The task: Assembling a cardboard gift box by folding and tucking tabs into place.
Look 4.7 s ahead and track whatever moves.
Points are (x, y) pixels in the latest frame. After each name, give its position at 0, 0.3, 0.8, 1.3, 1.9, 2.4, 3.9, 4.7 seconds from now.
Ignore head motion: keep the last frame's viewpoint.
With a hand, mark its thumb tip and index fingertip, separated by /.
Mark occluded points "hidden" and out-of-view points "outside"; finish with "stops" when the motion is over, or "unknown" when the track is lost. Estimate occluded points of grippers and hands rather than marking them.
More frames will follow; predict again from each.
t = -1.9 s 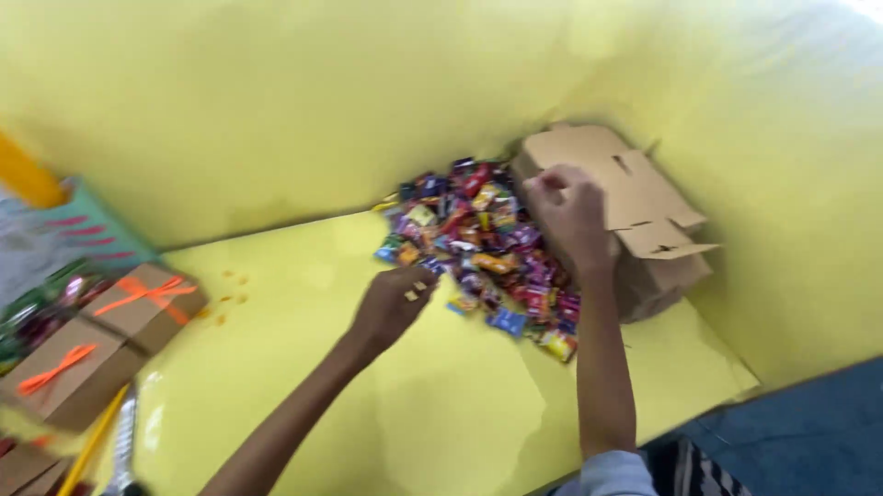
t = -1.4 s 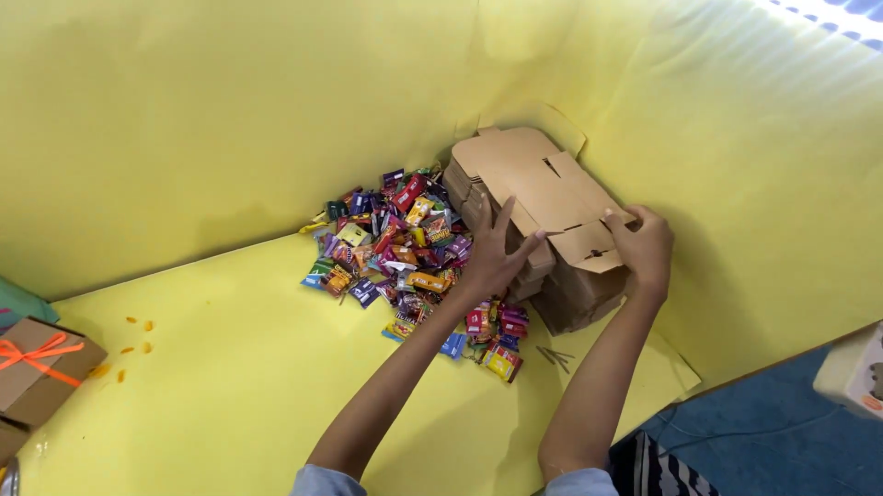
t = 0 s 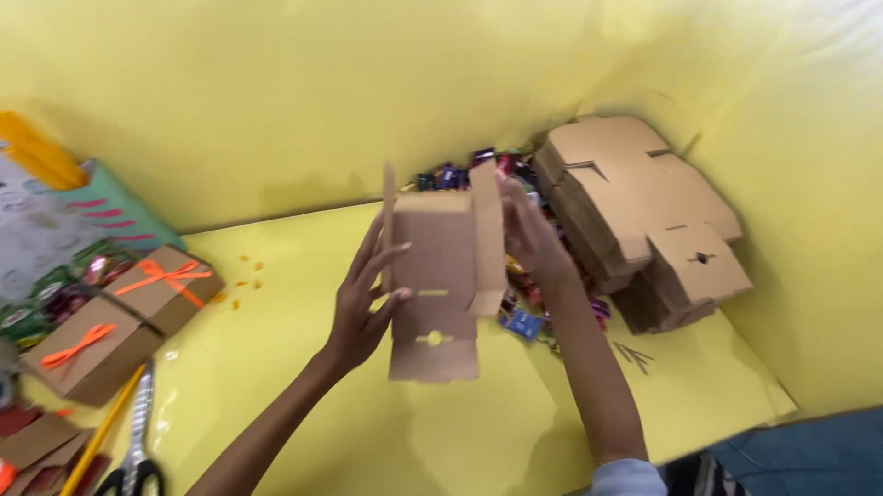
brown cardboard gift box blank: (436, 269) (430, 324) (461, 327) (452, 313) (452, 311) (457, 306) (461, 304) (464, 288)
left hand: (411, 289)/(409, 246) (412, 358)/(408, 327) (451, 364)/(425, 301) (426, 294)/(414, 255) (413, 366)/(416, 338) (433, 349)/(433, 346) (441, 395)/(455, 343) (442, 357)/(442, 291)
right hand: (495, 165)/(484, 202) (494, 233)/(465, 226) (500, 268)/(497, 259) (497, 278)/(495, 253) (531, 377)/(507, 344) (500, 342)/(498, 341) (512, 371)/(490, 342) (510, 360)/(509, 310)

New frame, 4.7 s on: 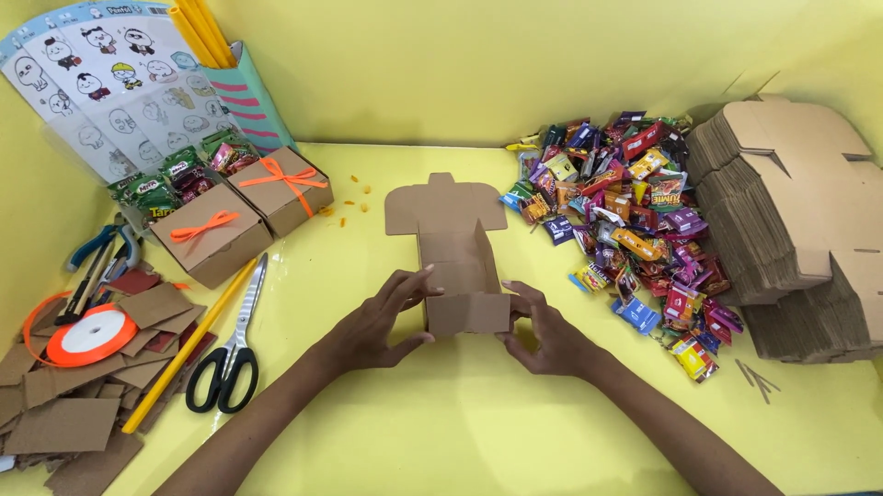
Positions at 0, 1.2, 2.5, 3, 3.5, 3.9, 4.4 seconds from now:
brown cardboard gift box blank: (457, 265) (453, 255) (452, 250) (450, 248) (449, 255) stops
left hand: (432, 338)/(432, 267) (423, 317)/(437, 303) (452, 324)/(445, 312) (465, 326)/(453, 293) (426, 276)/(405, 240) (406, 271)/(399, 239) (415, 269)/(405, 241)
right hand: (504, 339)/(505, 287) (498, 314)/(491, 291) (478, 316)/(480, 309) (481, 285)/(484, 269) (482, 281)/(491, 239) (495, 281)/(496, 237) (474, 285)/(491, 234)

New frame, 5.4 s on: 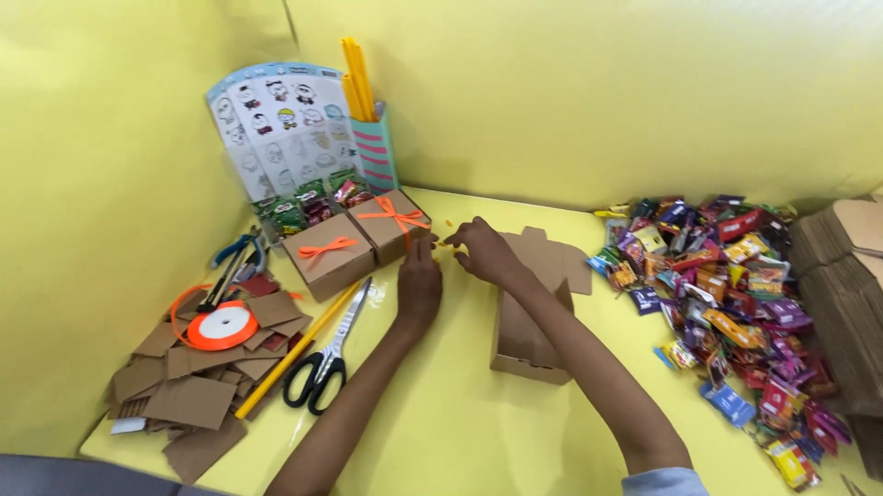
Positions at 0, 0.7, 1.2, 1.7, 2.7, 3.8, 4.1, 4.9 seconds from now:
small curled yellow plastic strip: hidden hidden hidden (500, 282) (550, 308) (549, 307) (548, 307) (543, 301)
left hand: (434, 266)/(434, 243) (424, 268)/(423, 244) (424, 265)/(424, 243) (500, 291)/(498, 273) (551, 316)/(544, 314) (555, 314)/(553, 304) (553, 316)/(552, 302) (541, 305)/(539, 295)
right hand: (458, 257)/(455, 249) (461, 265)/(452, 256) (459, 253)/(452, 252) (504, 288)/(507, 275) (557, 304)/(557, 302) stops

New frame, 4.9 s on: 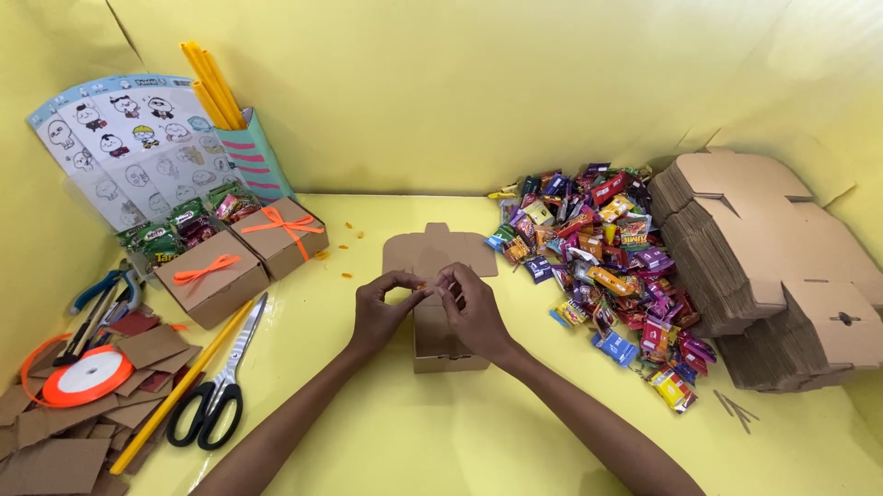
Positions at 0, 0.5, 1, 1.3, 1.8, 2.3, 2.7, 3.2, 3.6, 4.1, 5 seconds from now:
left hand: (427, 292)/(423, 283) (425, 290)/(418, 288) (429, 289)/(426, 281) (428, 292)/(423, 288) (423, 288)/(422, 282) (428, 292)/(426, 289) (429, 296)/(427, 290) (423, 287)/(426, 283) (433, 296)/(430, 287) (435, 296)/(438, 290) (432, 300)/(421, 301)

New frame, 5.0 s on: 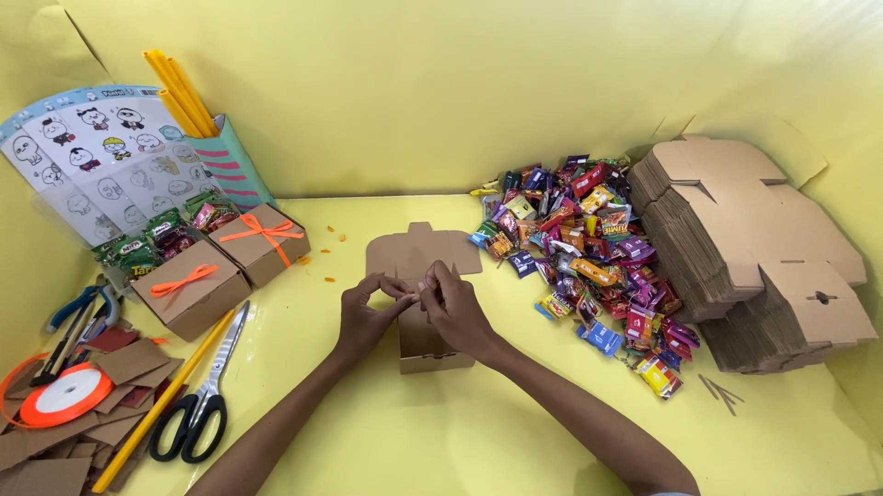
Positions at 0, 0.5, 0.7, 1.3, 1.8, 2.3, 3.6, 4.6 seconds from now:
left hand: (416, 298)/(405, 299) (413, 294)/(406, 286) (414, 294)/(413, 283) (414, 297)/(406, 297) (410, 288)/(411, 283) (412, 292)/(407, 289) (413, 293)/(406, 294) (416, 298)/(402, 299)
right hand: (422, 286)/(428, 292) (431, 287)/(427, 278) (434, 286)/(428, 276) (427, 291)/(419, 283) (426, 290)/(417, 280) (421, 290)/(425, 301) (442, 277)/(436, 278) (417, 288)/(411, 286)

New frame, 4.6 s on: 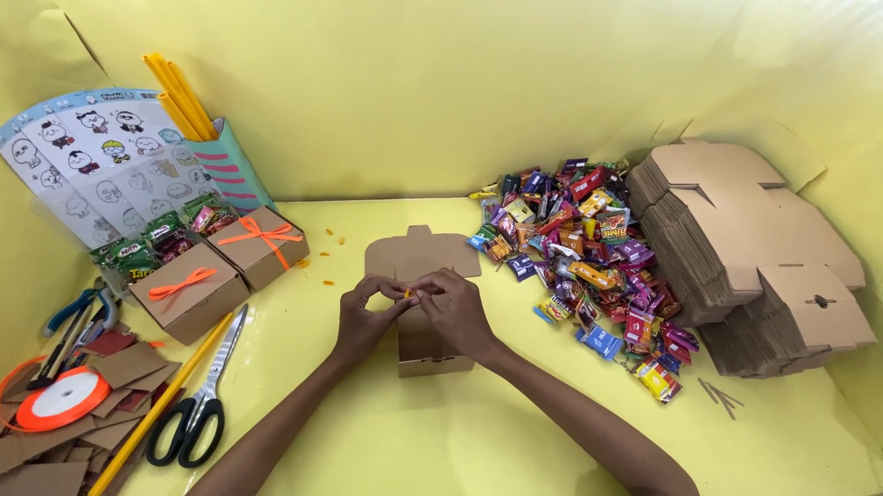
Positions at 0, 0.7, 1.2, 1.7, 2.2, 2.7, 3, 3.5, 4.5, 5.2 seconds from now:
left hand: (415, 302)/(401, 302) (410, 295)/(407, 291) (412, 297)/(405, 289) (411, 296)/(404, 296) (402, 288)/(403, 290) (406, 290)/(395, 294) (408, 289)/(404, 290) (407, 288)/(411, 285) (409, 293)/(403, 293) (410, 296)/(391, 301)
right hand: (417, 292)/(410, 289) (423, 288)/(424, 288) (430, 283)/(430, 286) (436, 279)/(432, 282) (449, 271)/(443, 274) (421, 282)/(413, 253) (415, 292)/(402, 260) (414, 290)/(408, 279) (434, 285)/(436, 292) (416, 297)/(422, 304)

